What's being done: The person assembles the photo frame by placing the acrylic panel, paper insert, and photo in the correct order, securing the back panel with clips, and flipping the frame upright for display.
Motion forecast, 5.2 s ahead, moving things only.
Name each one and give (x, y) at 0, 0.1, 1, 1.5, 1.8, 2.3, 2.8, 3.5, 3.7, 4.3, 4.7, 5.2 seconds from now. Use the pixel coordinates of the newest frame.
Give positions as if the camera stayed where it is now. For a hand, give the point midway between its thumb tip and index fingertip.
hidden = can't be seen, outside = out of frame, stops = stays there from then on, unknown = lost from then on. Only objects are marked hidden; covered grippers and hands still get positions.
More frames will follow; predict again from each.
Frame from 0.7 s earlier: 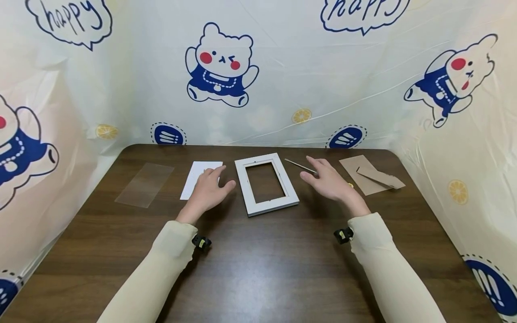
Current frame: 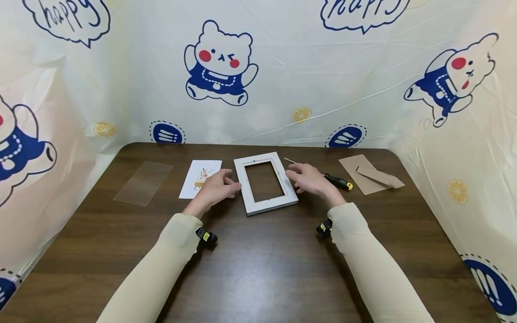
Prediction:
white picture frame: (265, 182) (265, 182) (265, 182) (265, 183) (266, 185) (268, 187) (269, 191) (272, 197) (273, 198) (274, 202) stops
left hand: (228, 178) (229, 177) (232, 179) (232, 180) (233, 181) (235, 182) (238, 184) (240, 189) (241, 190) (242, 193) stops
right hand: (280, 169) (279, 169) (277, 177) (278, 179) (278, 181) (281, 185) (283, 190) (287, 196) (287, 198) (289, 202) stops

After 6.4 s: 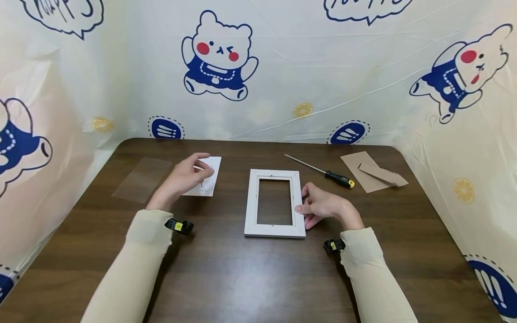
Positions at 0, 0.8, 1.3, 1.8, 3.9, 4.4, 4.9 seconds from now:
left hand: (203, 163) (146, 164) (140, 172) (135, 176) unknown

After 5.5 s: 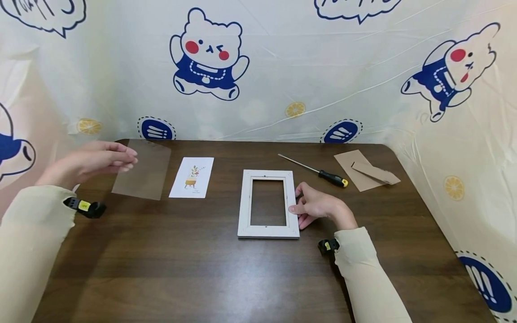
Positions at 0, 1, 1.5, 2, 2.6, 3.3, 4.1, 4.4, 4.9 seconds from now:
clear acrylic panel: (143, 169) (182, 166) (203, 168) (222, 172) (240, 178) (254, 188) (265, 197) stops
left hand: (128, 157) (164, 154) (184, 158) (202, 162) (220, 169) (236, 179) (247, 187) stops

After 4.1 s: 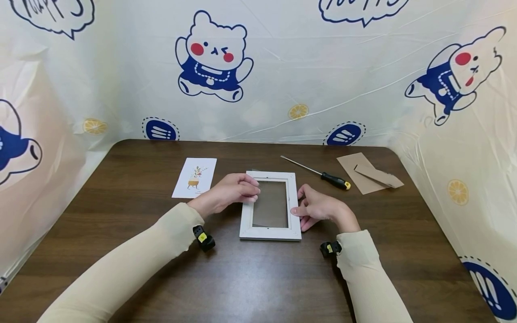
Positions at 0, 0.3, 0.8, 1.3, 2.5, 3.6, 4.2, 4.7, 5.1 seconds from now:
left hand: (250, 189) (252, 189) (253, 190) (253, 189) (252, 185) (252, 187) (251, 184) (227, 168) (207, 168)

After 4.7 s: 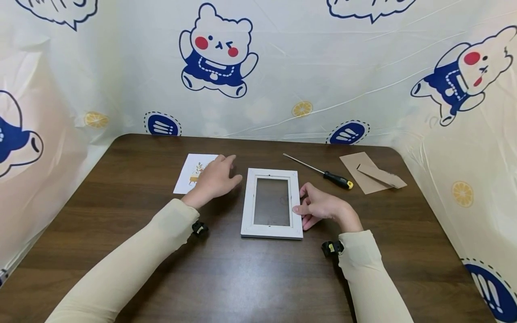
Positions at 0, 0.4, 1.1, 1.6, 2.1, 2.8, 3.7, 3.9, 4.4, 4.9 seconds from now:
left hand: (229, 165) (209, 164) (203, 172) (208, 173) (210, 172) (211, 173) (210, 177) (208, 178) (206, 176) (204, 166)

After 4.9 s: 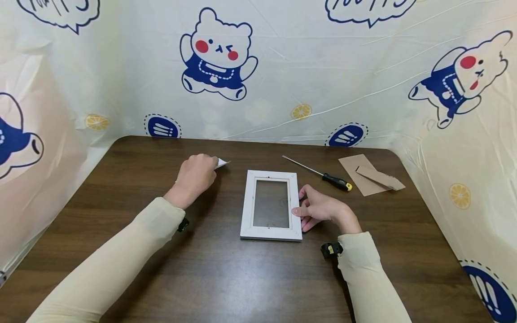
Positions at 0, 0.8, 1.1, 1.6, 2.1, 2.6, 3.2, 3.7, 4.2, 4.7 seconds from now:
white photo card with deer print: (204, 170) (209, 169) (219, 169) (233, 175) (247, 184) (257, 192) (261, 195) (262, 198) (265, 201) (270, 201)
left hand: (204, 168) (203, 155) (206, 156) (216, 163) (230, 173) (239, 181) (242, 186) (241, 188) (244, 188) (247, 187)

